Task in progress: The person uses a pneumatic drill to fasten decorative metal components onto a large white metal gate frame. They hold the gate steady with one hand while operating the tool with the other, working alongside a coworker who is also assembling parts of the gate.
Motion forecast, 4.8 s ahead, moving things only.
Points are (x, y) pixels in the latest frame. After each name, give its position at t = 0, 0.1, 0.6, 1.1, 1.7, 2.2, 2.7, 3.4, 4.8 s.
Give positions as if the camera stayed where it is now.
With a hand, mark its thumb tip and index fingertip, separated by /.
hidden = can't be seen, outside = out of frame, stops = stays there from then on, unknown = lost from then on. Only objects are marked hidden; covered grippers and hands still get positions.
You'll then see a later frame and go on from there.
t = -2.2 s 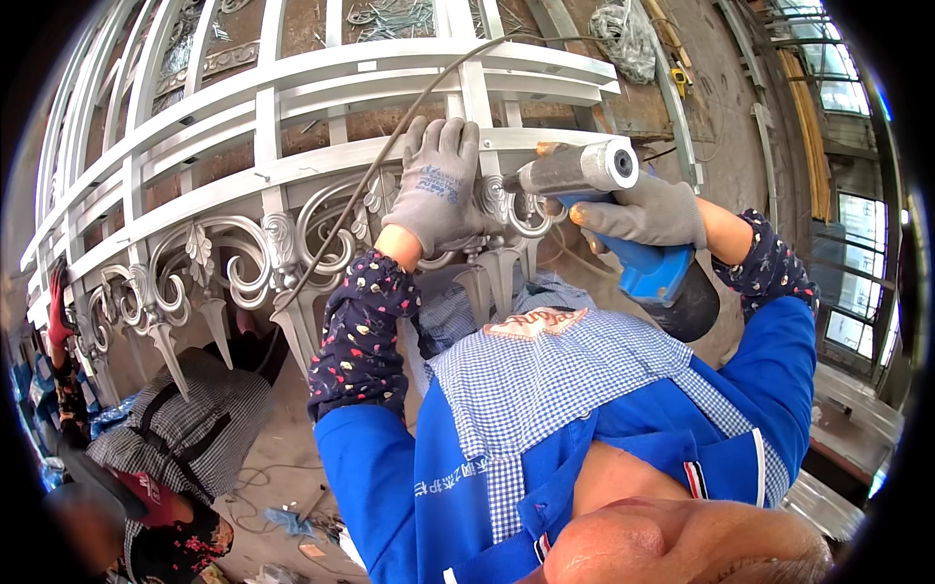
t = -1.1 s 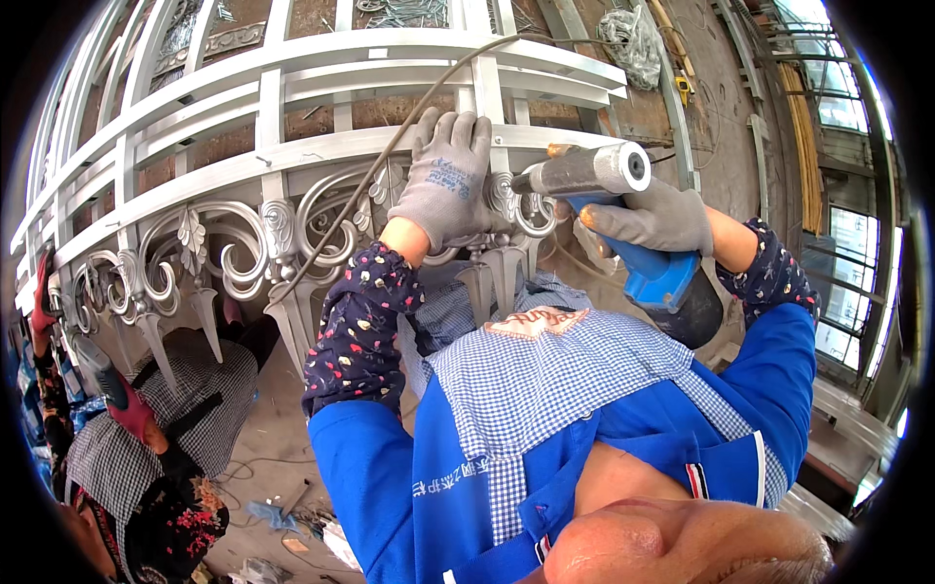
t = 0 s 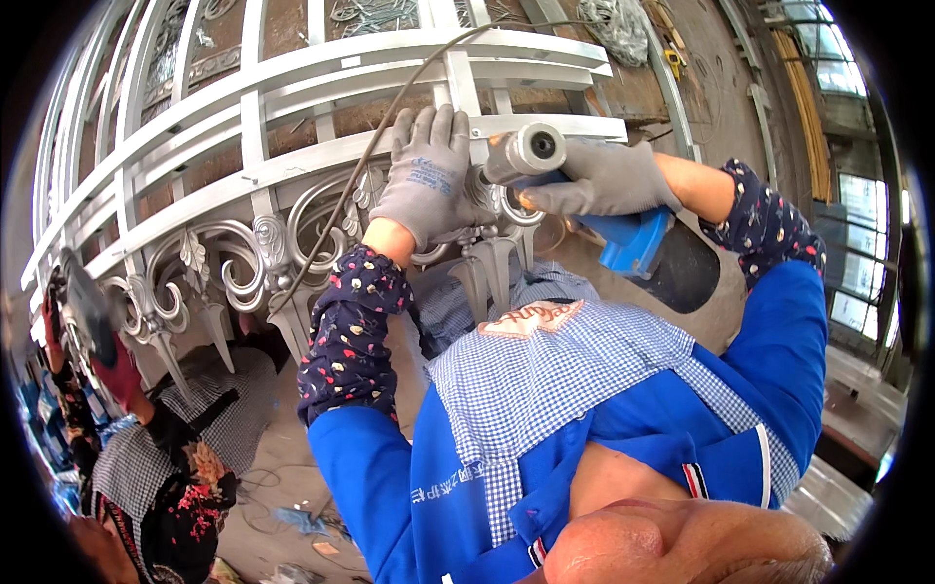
blue pneumatic rivet gun: (606, 226) (603, 227) (579, 217) (591, 230) (589, 235) (594, 232) (592, 234) (633, 241) (328, 301)
left hand: (485, 212)/(458, 112) (482, 211)/(452, 111) (462, 210)/(434, 108) (476, 215)/(462, 113) (472, 217)/(462, 113) (481, 213)/(464, 114) (475, 210)/(464, 115) (468, 197)/(444, 121) (290, 259)/(234, 206)
right hand: (527, 206)/(504, 172) (519, 208)/(495, 180) (499, 212)/(476, 164) (521, 219)/(488, 162) (516, 224)/(484, 165) (519, 223)/(490, 167) (519, 224)/(491, 175) (589, 210)/(569, 159) (217, 262)/(246, 185)

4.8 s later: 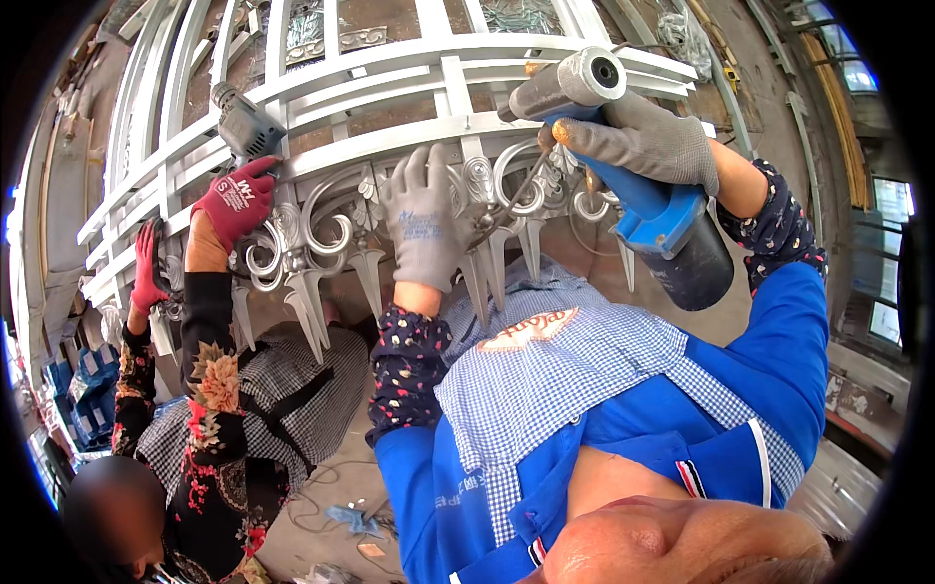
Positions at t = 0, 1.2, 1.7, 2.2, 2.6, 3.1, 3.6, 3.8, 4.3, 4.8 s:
blue pneumatic rivet gun: (631, 187) (605, 150) (582, 138) (581, 143) (563, 156) (561, 152) (571, 158) (568, 157) (654, 146) (730, 181)
left hand: (480, 208)/(439, 148) (494, 209)/(464, 114) (496, 211)/(466, 119) (497, 212)/(468, 122) (503, 212)/(460, 107) (503, 215)/(460, 102) (501, 214)/(463, 103) (500, 213)/(462, 104) (496, 213)/(459, 110) (474, 204)/(454, 114)
right hand: (558, 139)/(530, 110) (509, 122)/(497, 111) (500, 112)/(493, 114) (497, 117)/(489, 108) (481, 128)/(490, 119) (486, 137)/(479, 115) (491, 137)/(484, 111) (488, 138)/(486, 120) (582, 102)/(563, 93) (704, 115)/(721, 93)

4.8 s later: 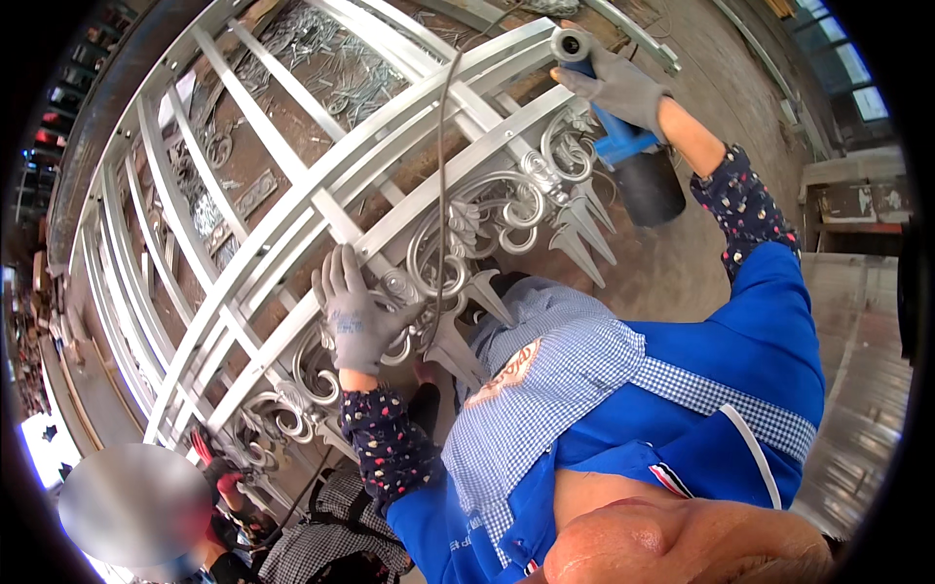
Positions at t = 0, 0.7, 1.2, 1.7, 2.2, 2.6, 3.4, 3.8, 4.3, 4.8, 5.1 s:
blue pneumatic rivet gun: (614, 126) (492, 77) (511, 68) (480, 72) (480, 72) (480, 72) (480, 72) (480, 72) (480, 72) (485, 81) (499, 78)
left hand: (412, 304)/(345, 250) (450, 395)/(444, 398) (505, 388)/(502, 398) (500, 381)/(499, 389) (490, 377)/(503, 385) (497, 383)/(508, 396) (487, 378)/(500, 385) (476, 375)/(493, 378) (479, 372)/(494, 376) (469, 366)/(486, 369) (466, 364)/(483, 367)
right hand: (548, 76)/(554, 35) (462, 82)/(438, 28) (478, 60)/(467, 32) (461, 195)/(422, 173) (430, 227)/(411, 206) (430, 229)/(411, 205) (440, 225)/(388, 211) (427, 245)/(373, 224) (427, 243)/(370, 225) (464, 85)/(461, 61) (452, 78)/(451, 52)

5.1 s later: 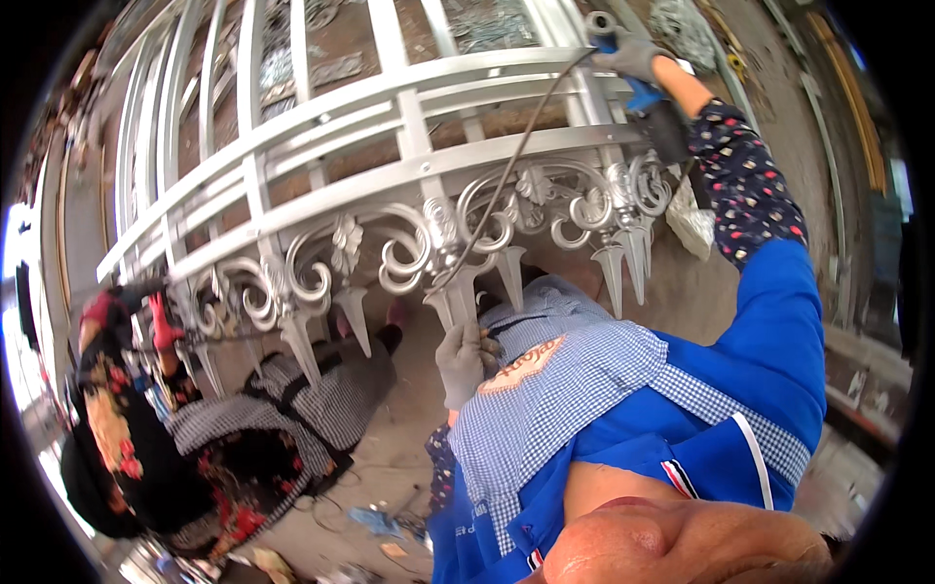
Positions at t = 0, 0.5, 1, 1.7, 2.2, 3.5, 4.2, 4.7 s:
blue pneumatic rivet gun: (638, 85) (670, 165) (508, 264) (505, 241) (508, 248) (521, 260) (712, 320) (755, 337)
left hand: (471, 322)/(484, 333) (473, 315)/(487, 328) (484, 311)/(496, 325) (484, 311)/(497, 324) (486, 313)/(498, 325) (484, 312)/(497, 325) (479, 333)/(477, 325) (601, 350)/(606, 322)
right hand: (596, 58)/(605, 36) (625, 131)/(590, 46) (453, 237)/(457, 204) (438, 212)/(456, 192) (439, 234)/(447, 200) (453, 240)/(451, 211) (682, 267)/(670, 225) (761, 317)/(762, 271)

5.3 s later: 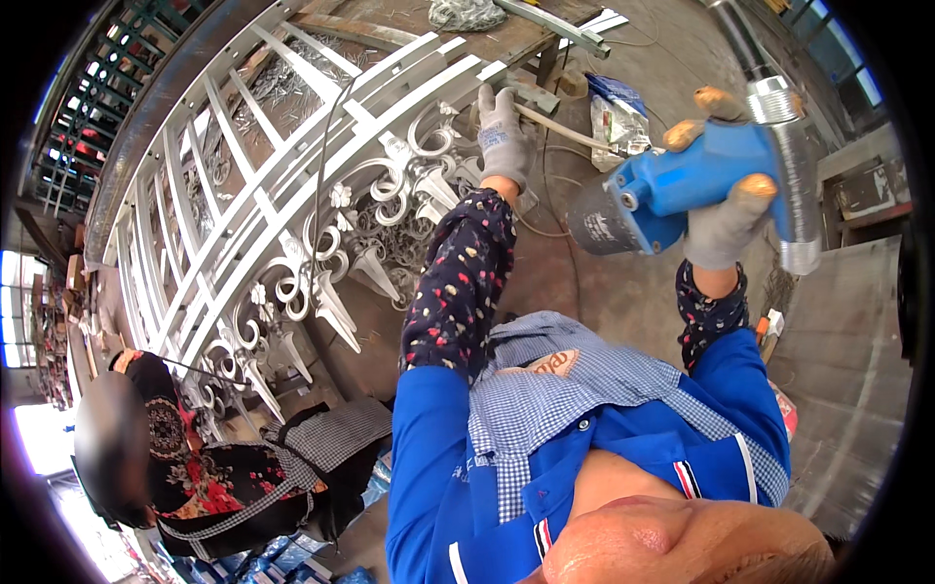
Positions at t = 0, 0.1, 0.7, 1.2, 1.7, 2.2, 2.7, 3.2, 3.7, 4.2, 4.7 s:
blue pneumatic rivet gun: (701, 172) (691, 174) (682, 205) (578, 219) (262, 338) (254, 340) (215, 307) (215, 298) (208, 302) (223, 300) (212, 306)
beige air hose: (567, 133) (567, 133) (584, 210) (538, 296) hidden hidden hidden hidden hidden hidden hidden
left hand: (522, 119)/(515, 96) (522, 118)/(515, 100) (567, 187)/(561, 179) (521, 325)/(512, 307) (428, 386)/(358, 299) (314, 386)/(323, 333) (291, 388)/(303, 378) stops
right hand: (730, 171)/(734, 116) (726, 183)/(714, 113) (715, 170)/(708, 130) (608, 170)/(552, 111) (230, 341)/(231, 279) (219, 341)/(228, 319) (179, 314)/(198, 295) (185, 306)/(204, 293) (180, 311)/(204, 294) (195, 312)/(217, 294) (186, 318)/(207, 301)

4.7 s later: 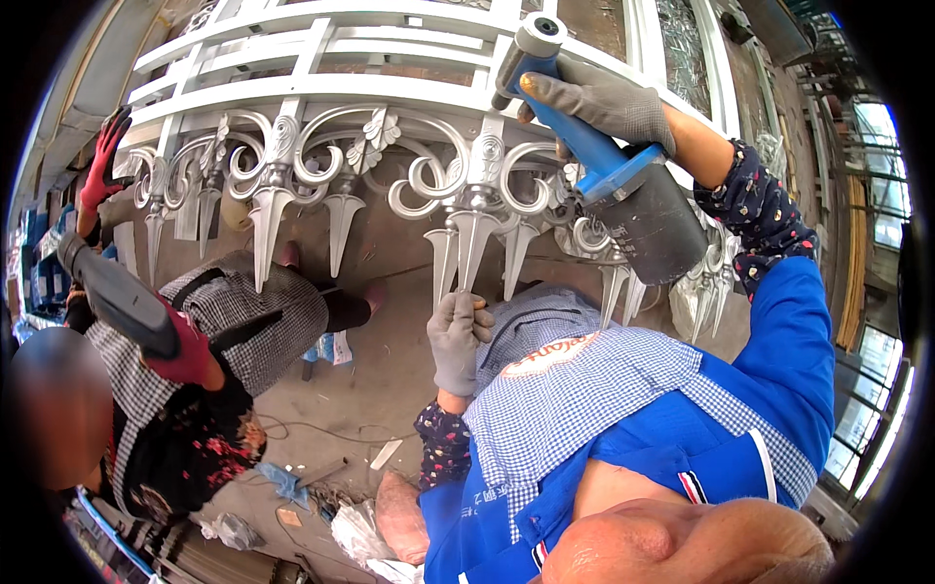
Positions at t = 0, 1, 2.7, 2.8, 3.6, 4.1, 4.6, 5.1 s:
blue pneumatic rivet gun: (593, 146) (647, 229) (626, 220) (625, 220) (618, 219) (597, 204) (597, 200) (602, 217)
right hand: (526, 80)/(513, 79) (585, 168)/(565, 149) (562, 146)/(539, 133) (558, 148)/(539, 134) (557, 146)/(535, 132) (521, 139)/(514, 128) (521, 138)/(512, 123) (520, 161)/(515, 140)

